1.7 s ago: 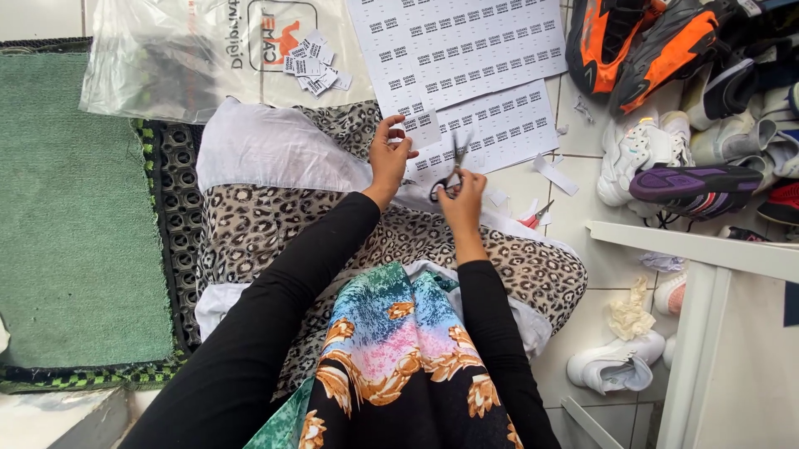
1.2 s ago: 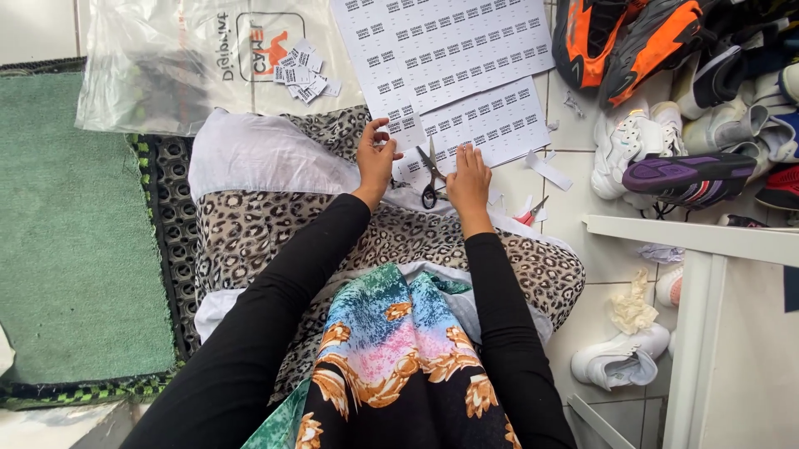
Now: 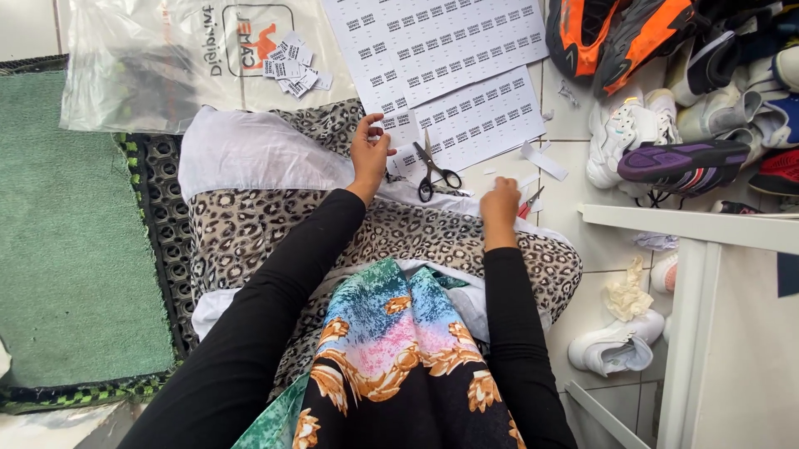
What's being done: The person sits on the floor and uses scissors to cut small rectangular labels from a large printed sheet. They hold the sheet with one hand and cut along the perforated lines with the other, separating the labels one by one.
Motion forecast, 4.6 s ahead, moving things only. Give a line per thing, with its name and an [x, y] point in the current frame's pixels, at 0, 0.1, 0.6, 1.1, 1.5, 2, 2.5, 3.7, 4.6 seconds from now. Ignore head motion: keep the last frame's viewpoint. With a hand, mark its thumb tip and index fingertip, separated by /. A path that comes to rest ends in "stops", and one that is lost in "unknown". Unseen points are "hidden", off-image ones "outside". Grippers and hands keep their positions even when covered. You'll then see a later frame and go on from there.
black-handled scissors: [431, 167] [431, 167] [431, 167] [431, 167] [431, 167] [431, 167] [430, 175] [462, 163] [444, 178]
small printed label piece: [398, 128] [400, 128] [398, 129] [399, 131] [400, 131] [404, 131] [398, 130] [401, 128] [422, 134]
left hand: [386, 137]/[381, 116] [387, 137]/[382, 116] [385, 137]/[381, 117] [386, 137]/[382, 116] [387, 137]/[383, 116] [392, 138]/[388, 114] [385, 137]/[382, 115] [386, 136]/[382, 114] [409, 142]/[404, 116]
right hand: [495, 195]/[495, 182] [495, 190]/[496, 181] [471, 188]/[478, 176] [466, 180]/[465, 170] [476, 184]/[475, 182] [475, 183]/[479, 172] [431, 198]/[447, 171] [459, 185]/[466, 167] [420, 189]/[437, 182]

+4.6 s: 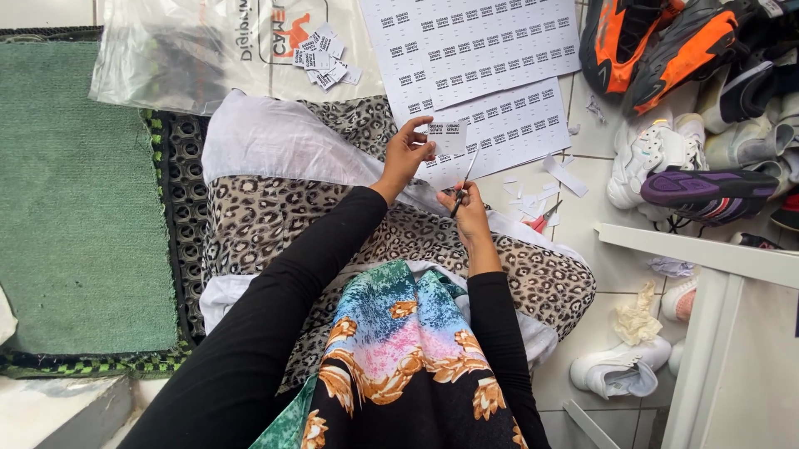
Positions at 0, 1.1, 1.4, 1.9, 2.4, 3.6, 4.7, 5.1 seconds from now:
small printed label piece: [446, 137] [452, 150] stops
left hand: [432, 143]/[430, 117] [445, 159]/[443, 131] stops
right hand: [438, 192]/[456, 186] [440, 184]/[440, 189] stops

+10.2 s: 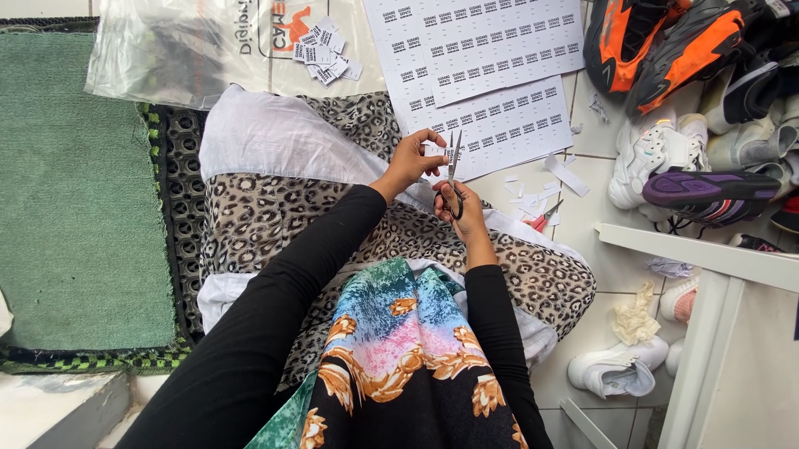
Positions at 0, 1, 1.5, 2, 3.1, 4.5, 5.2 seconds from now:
black-handled scissors: [452, 178] [463, 175] [463, 179] [469, 177] [487, 160] [481, 168] [491, 172]
small printed label piece: [442, 156] [437, 154] [441, 142] [434, 139] [421, 123] [429, 134] [435, 135]
left hand: [448, 162]/[444, 145] [445, 157]/[437, 146] [434, 142]/[429, 132] [433, 140]/[432, 125] [415, 131]/[412, 114] [419, 139]/[422, 122] [420, 139]/[428, 120]
right hand: [443, 179]/[436, 187] [449, 176]/[447, 180] [444, 182]/[448, 182] [450, 181]/[457, 175] [460, 166]/[461, 150] [471, 189]/[480, 181] [482, 194]/[493, 180]

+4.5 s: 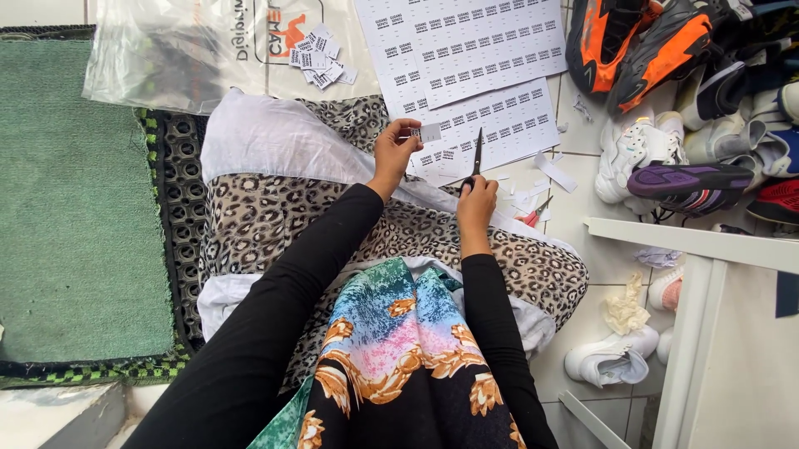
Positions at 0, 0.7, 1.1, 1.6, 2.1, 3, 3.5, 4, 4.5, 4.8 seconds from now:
black-handled scissors: [476, 167] [485, 170] [478, 169] [448, 179] stops
left hand: [416, 139]/[418, 123] [417, 139]/[425, 120] [427, 141]/[426, 124] [431, 141]/[426, 125] [434, 138]/[426, 129] [431, 141]/[428, 125] [430, 140]/[426, 126] [431, 140]/[426, 123] [437, 144]/[431, 126] [439, 149]/[435, 134]
right hand: [466, 187]/[475, 179] [477, 192]/[488, 178] [465, 185]/[479, 174] [421, 190]/[442, 184] [425, 187]/[439, 190] [429, 187]/[438, 185] [431, 187]/[437, 175] [426, 190]/[434, 180] [427, 189]/[438, 190] [430, 187]/[434, 187]

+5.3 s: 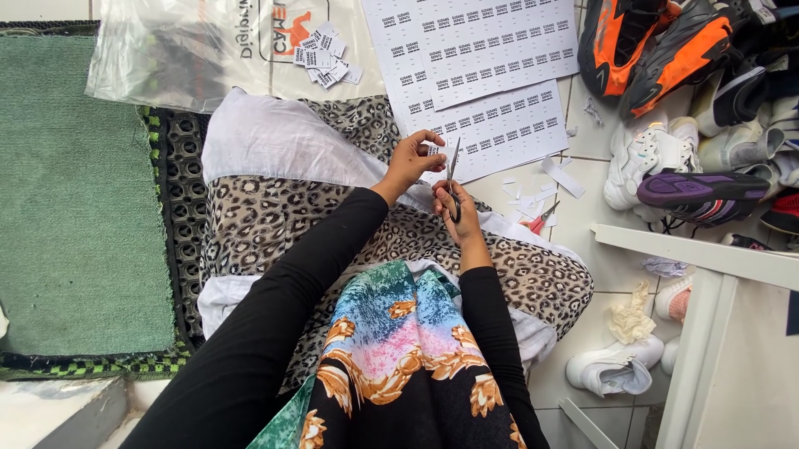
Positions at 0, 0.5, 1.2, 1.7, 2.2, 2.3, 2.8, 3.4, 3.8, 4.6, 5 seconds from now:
black-handled scissors: [451, 182] [450, 182] [451, 183] [451, 182] [452, 182] [452, 182] [452, 182] [459, 179] [464, 178] [480, 185] [504, 187]
small printed label piece: [436, 152] [435, 156] [437, 155] [437, 155] [438, 155] [438, 154] [439, 157] [440, 162] [360, 69] hidden hidden
single printed paper label: [450, 161] [450, 161] [450, 161] [450, 161] [450, 161] [450, 161] [450, 161] [450, 161] [450, 161] [448, 160] [474, 188]
left hand: [447, 158]/[443, 142] [445, 147]/[444, 143] [445, 161]/[443, 145] [446, 161]/[443, 146] [446, 160]/[444, 145] [446, 160]/[444, 145] [447, 165]/[445, 150] [447, 169]/[448, 153] [361, 73]/[360, 57] [437, 159]/[442, 153] [469, 185]/[473, 179]
right hand: [438, 186]/[436, 186] [439, 185]/[435, 184] [441, 185]/[436, 185] [442, 186]/[435, 186] [441, 187]/[435, 188] [440, 186]/[435, 188] [440, 185]/[436, 187] [445, 182]/[443, 185] [448, 182]/[448, 181] [460, 181]/[467, 182] [485, 177]/[493, 178]

